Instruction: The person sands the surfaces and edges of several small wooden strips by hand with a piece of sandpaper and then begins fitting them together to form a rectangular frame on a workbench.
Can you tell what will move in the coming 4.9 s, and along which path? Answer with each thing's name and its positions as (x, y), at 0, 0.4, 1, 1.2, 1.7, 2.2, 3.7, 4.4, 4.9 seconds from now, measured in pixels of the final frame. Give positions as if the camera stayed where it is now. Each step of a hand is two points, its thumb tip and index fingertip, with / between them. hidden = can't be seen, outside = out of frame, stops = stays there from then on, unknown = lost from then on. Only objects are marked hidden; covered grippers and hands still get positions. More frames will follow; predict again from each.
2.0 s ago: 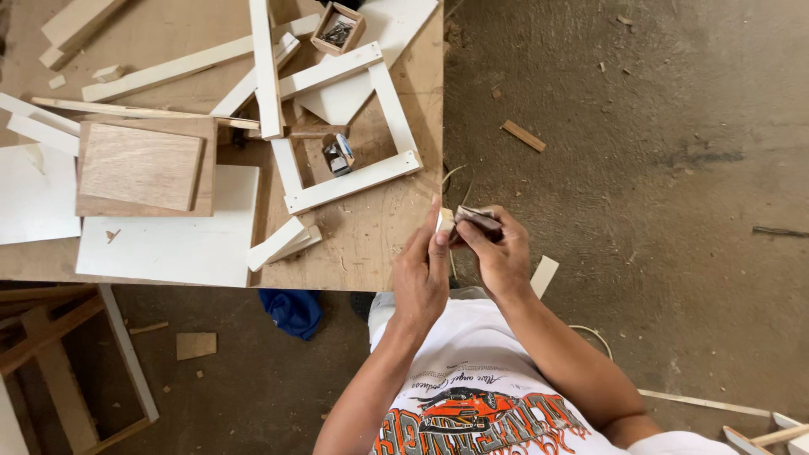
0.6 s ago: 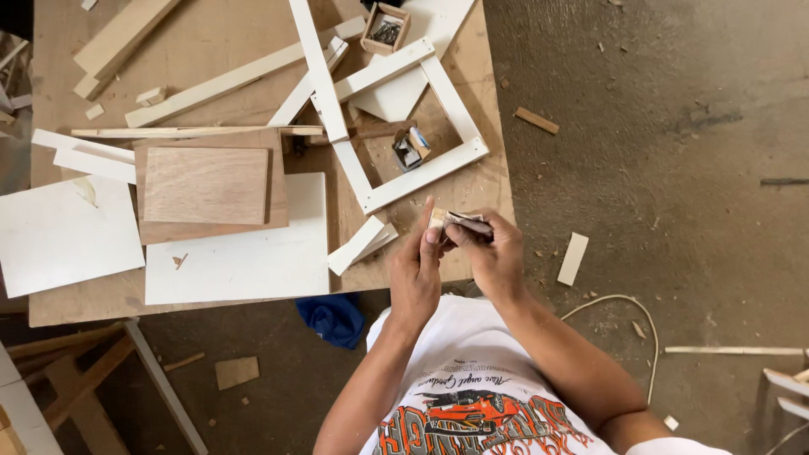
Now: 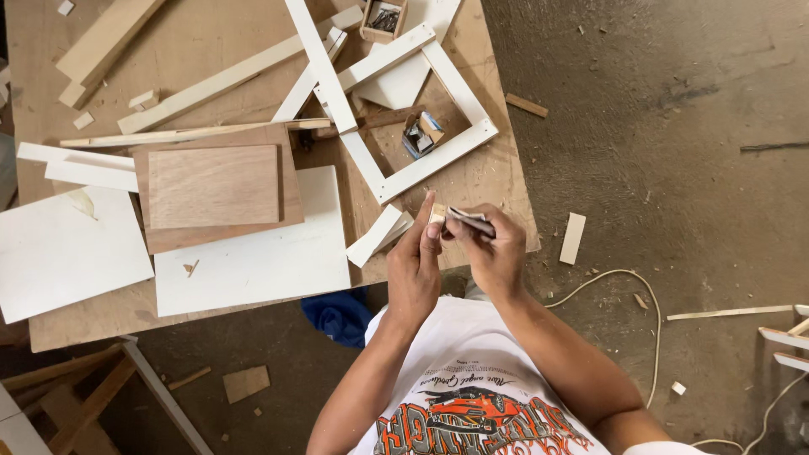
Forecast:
short pale wooden strip: (437, 216) (424, 211) (419, 208) (419, 206) (421, 207) (424, 210) (524, 187) (526, 184) (503, 181)
folded piece of sandpaper: (471, 222) (455, 223) (449, 219) (450, 216) (455, 212) (465, 205) (580, 187) (583, 174) (556, 187)
left hand: (435, 223)/(427, 190) (420, 220)/(415, 189) (415, 215)/(415, 185) (414, 216)/(413, 185) (416, 217)/(416, 184) (422, 218)/(416, 182) (528, 194)/(510, 169) (530, 191)/(514, 168) (507, 188)/(488, 170)
right hand: (451, 221)/(454, 216) (440, 219)/(446, 211) (435, 209)/(440, 202) (436, 213)/(441, 203) (439, 205)/(443, 199) (445, 205)/(447, 194) (542, 185)/(555, 176) (545, 181)/(561, 169) (520, 190)/(539, 180)

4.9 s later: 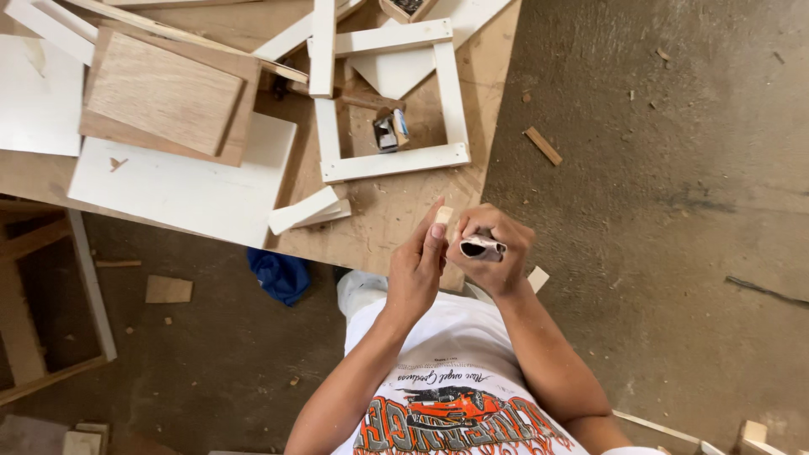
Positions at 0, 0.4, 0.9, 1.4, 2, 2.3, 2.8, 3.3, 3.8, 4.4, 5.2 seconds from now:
short pale wooden strip: (444, 217) (395, 212) (367, 187) (341, 179) (327, 180) (329, 184) (324, 182) (363, 198) (450, 226) (517, 231) (511, 229)
folded piece of sandpaper: (482, 248) (472, 204) (388, 211) (359, 198) (364, 201) (355, 208) (347, 212) (398, 219) (486, 238) (540, 254) (534, 240)
left hand: (440, 226)/(439, 199) (384, 207)/(406, 178) (357, 199)/(371, 162) (327, 185)/(352, 161) (314, 185)/(338, 159) (315, 190)/(339, 164) (310, 192)/(332, 157) (347, 208)/(370, 176) (436, 237)/(451, 203) (510, 239)/(516, 211) (509, 236)/(510, 218)
right hand: (448, 233)/(469, 233) (448, 214)/(458, 194) (382, 194)/(384, 200) (351, 182)/(351, 192) (351, 191)/(356, 206) (347, 191)/(352, 207) (337, 195)/(344, 208) (384, 214)/(387, 222) (472, 231)/(469, 236) (536, 237)/(534, 248) (535, 232)/(529, 241)

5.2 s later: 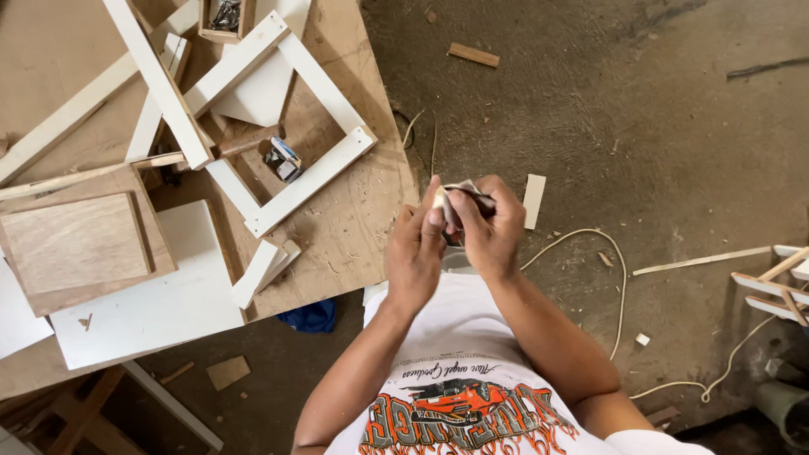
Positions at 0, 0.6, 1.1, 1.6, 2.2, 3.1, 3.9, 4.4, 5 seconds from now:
short pale wooden strip: (441, 201) (411, 193) (419, 193) (418, 196) (414, 205) (389, 229) (308, 237) (306, 237) (328, 258)
folded piece of sandpaper: (468, 200) (480, 208) (440, 189) (440, 190) (436, 197) (462, 211) (340, 246) (355, 224) (479, 190)
left hand: (438, 214)/(437, 186) (414, 201)/(410, 182) (411, 202)/(412, 191) (418, 208)/(412, 193) (409, 214)/(407, 205) (380, 222)/(393, 199) (296, 257)/(308, 203) (287, 254)/(311, 201) (248, 232)/(314, 181)
right hand: (463, 194)/(465, 202) (479, 204)/(478, 207) (430, 188)/(432, 192) (430, 188)/(432, 192) (424, 192)/(425, 195) (454, 210)/(458, 198) (319, 244)/(324, 240) (327, 228)/(333, 221) (457, 193)/(466, 182)

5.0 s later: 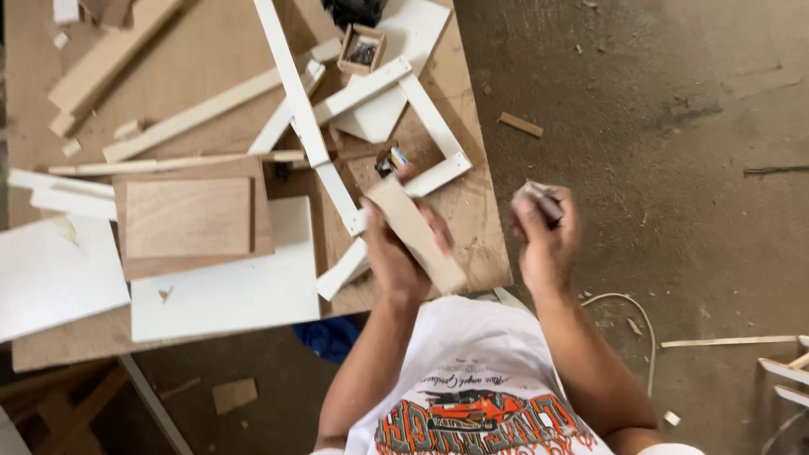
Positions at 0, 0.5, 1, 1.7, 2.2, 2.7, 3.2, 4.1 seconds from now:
short pale wooden strip: (416, 235) (462, 226) (485, 245) (475, 242) (462, 233) (376, 239) (283, 244) (302, 232)
folded piece of sandpaper: (540, 201) (545, 213) (533, 214) (503, 220) (498, 212) (405, 244) (299, 267) (332, 236)
left hand: (361, 201)/(414, 173) (408, 230)/(421, 204) (485, 265)/(465, 247) (475, 249)/(466, 236) (477, 246)/(444, 215) (370, 250)/(395, 236) (243, 245)/(278, 205) (287, 225)/(310, 207)
right hand: (522, 200)/(528, 196) (531, 220)/(532, 202) (524, 216)/(523, 209) (494, 223)/(494, 217) (486, 216)/(482, 211) (381, 240)/(388, 232) (287, 260)/(284, 258) (312, 227)/(320, 220)

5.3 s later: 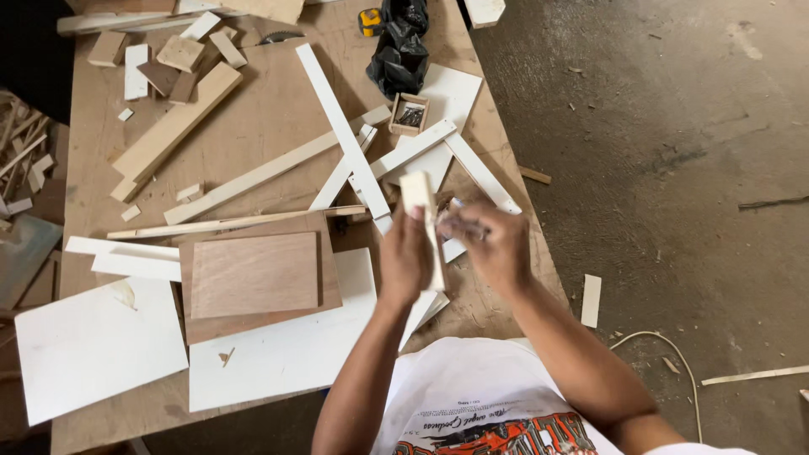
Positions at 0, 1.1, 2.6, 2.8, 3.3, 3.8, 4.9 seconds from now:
short pale wooden strip: (427, 227) (433, 252) (394, 231) (412, 231) (416, 252) (454, 291) (498, 300)
folded piece of sandpaper: (463, 226) (465, 235) (483, 260) (482, 248) (456, 281) (460, 197) (541, 289)
left hand: (413, 211)/(420, 196) (420, 234)/(439, 225) (374, 211)/(383, 197) (395, 207)/(399, 189) (404, 233)/(395, 202) (448, 273)/(433, 228) (497, 313)/(492, 280)
right hand: (443, 222)/(446, 219) (445, 226)/(443, 227) (464, 260)/(460, 254) (467, 255)/(467, 243) (436, 276)/(436, 271) (449, 190)/(451, 185) (522, 290)/(517, 287)

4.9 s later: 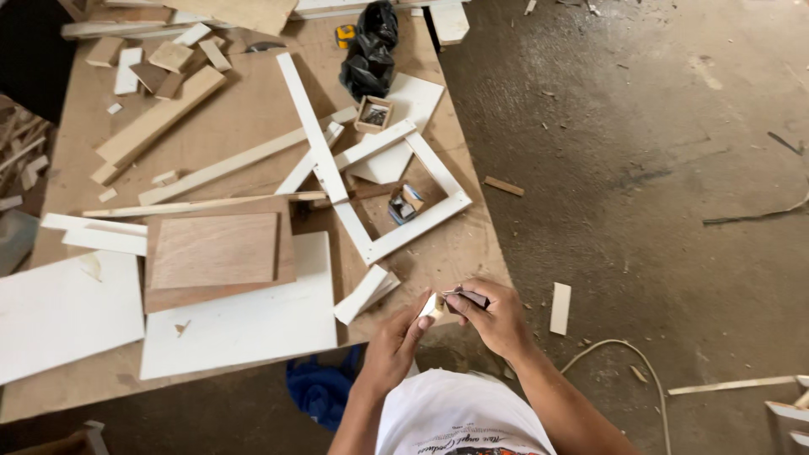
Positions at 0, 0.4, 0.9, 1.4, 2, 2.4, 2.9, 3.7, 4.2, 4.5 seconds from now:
short pale wooden strip: (431, 308) (529, 309) (501, 308) (500, 306) (492, 297) (487, 289) (494, 277) (496, 260) (432, 236) (425, 248)
folded piece of sandpaper: (469, 298) (564, 297) (530, 326) (521, 310) (509, 308) (505, 302) (527, 290) (527, 256) (475, 240) (460, 243)
left hand: (427, 320)/(428, 290) (541, 330)/(524, 297) (509, 317)/(497, 301) (497, 313)/(495, 301) (486, 304)/(490, 290) (484, 297)/(487, 282) (498, 282)/(491, 266) (483, 239)/(477, 224) (418, 229)/(415, 207) (399, 226)/(398, 226)
right hand: (451, 298)/(448, 296) (548, 299)/(540, 291) (524, 326)/(518, 322) (512, 308)/(514, 306) (500, 307)/(497, 307) (497, 301)/(493, 300) (520, 288)/(516, 285) (505, 266)/(517, 246) (451, 244)/(473, 230) (436, 248)/(457, 232)

